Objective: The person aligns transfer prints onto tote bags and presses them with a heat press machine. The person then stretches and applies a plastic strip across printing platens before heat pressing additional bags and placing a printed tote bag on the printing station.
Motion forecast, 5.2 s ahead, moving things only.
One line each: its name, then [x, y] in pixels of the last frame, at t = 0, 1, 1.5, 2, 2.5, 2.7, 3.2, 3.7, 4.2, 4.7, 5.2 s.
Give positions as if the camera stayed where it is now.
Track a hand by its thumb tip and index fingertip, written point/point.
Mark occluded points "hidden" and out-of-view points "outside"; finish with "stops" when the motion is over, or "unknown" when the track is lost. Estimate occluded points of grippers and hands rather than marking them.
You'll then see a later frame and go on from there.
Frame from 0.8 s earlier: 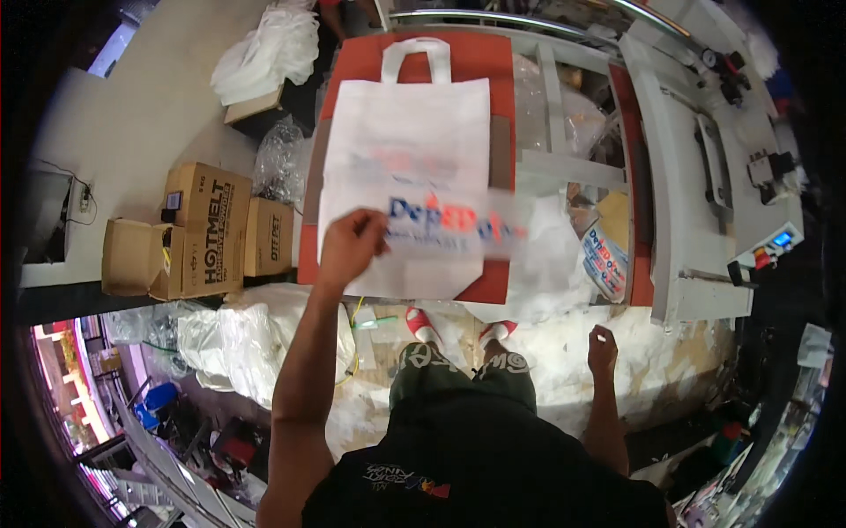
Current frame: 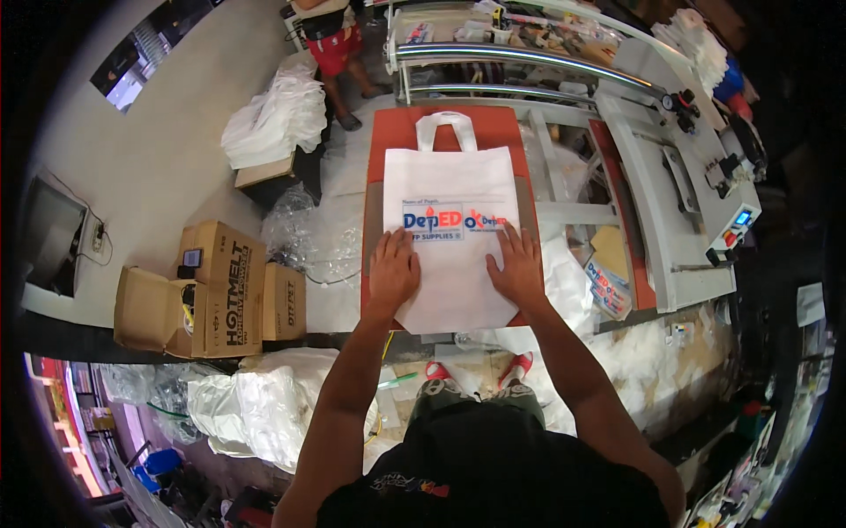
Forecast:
clear transfer sheet with DepED logo: [453, 219] [455, 238] [455, 238] [455, 238] hidden hidden hidden hidden hidden hidden hidden
heat press head with control box: [671, 201] [676, 203] [651, 197] [532, 202] [438, 218] [449, 203] stops
clear transfer backing film: hidden hidden hidden [673, 224] [673, 224] [673, 224] [673, 224] [649, 220] [649, 249] hidden hidden
left hand: [414, 256]/[409, 235] [315, 346]/[315, 340] [350, 379]/[348, 376] [406, 414]/[405, 412] [472, 482]/[472, 482] [481, 486]/[479, 484] [467, 460]/[467, 458] [538, 452]/[537, 450] [540, 447]/[539, 447] [528, 445]/[524, 444] [543, 441]/[545, 444]
right hand: [493, 258]/[504, 231] [702, 249]/[716, 248] [674, 256]/[685, 246] [586, 277]/[588, 255] [512, 305]/[502, 270] [600, 309]/[601, 292] [685, 276]/[687, 269] [675, 213]/[676, 207] [639, 297]/[637, 292] [675, 353]/[674, 350] [655, 263]/[642, 257]

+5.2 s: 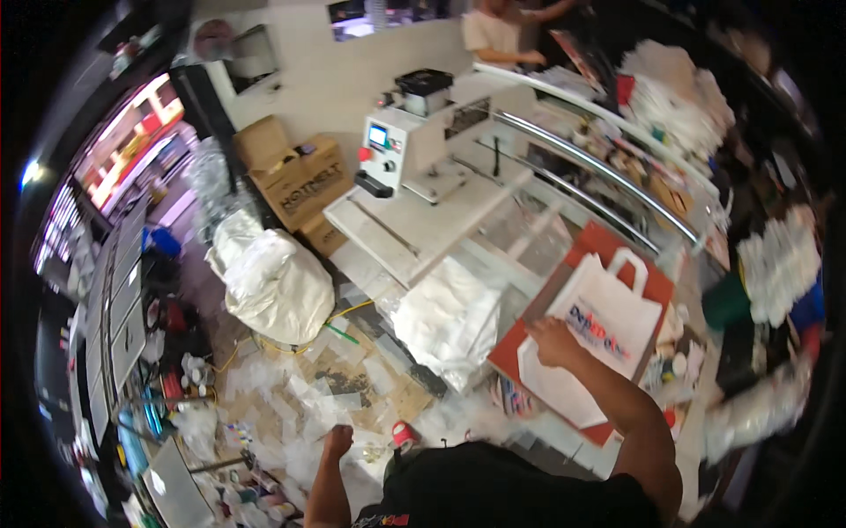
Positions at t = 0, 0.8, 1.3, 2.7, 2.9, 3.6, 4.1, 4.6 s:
white printed tote bag: [594, 341] [594, 341] [574, 331] [577, 334] [455, 380] outside hidden outside
left hand: [349, 430]/[350, 436] [380, 523]/[381, 522] [400, 446]/[398, 448] [533, 334]/[518, 319] [402, 395]/[394, 376] outside unknown
right hand: [543, 345]/[531, 330] [537, 328]/[524, 318] [588, 337]/[596, 330] [604, 385]/[608, 369] [547, 404]/[539, 374] outside unknown

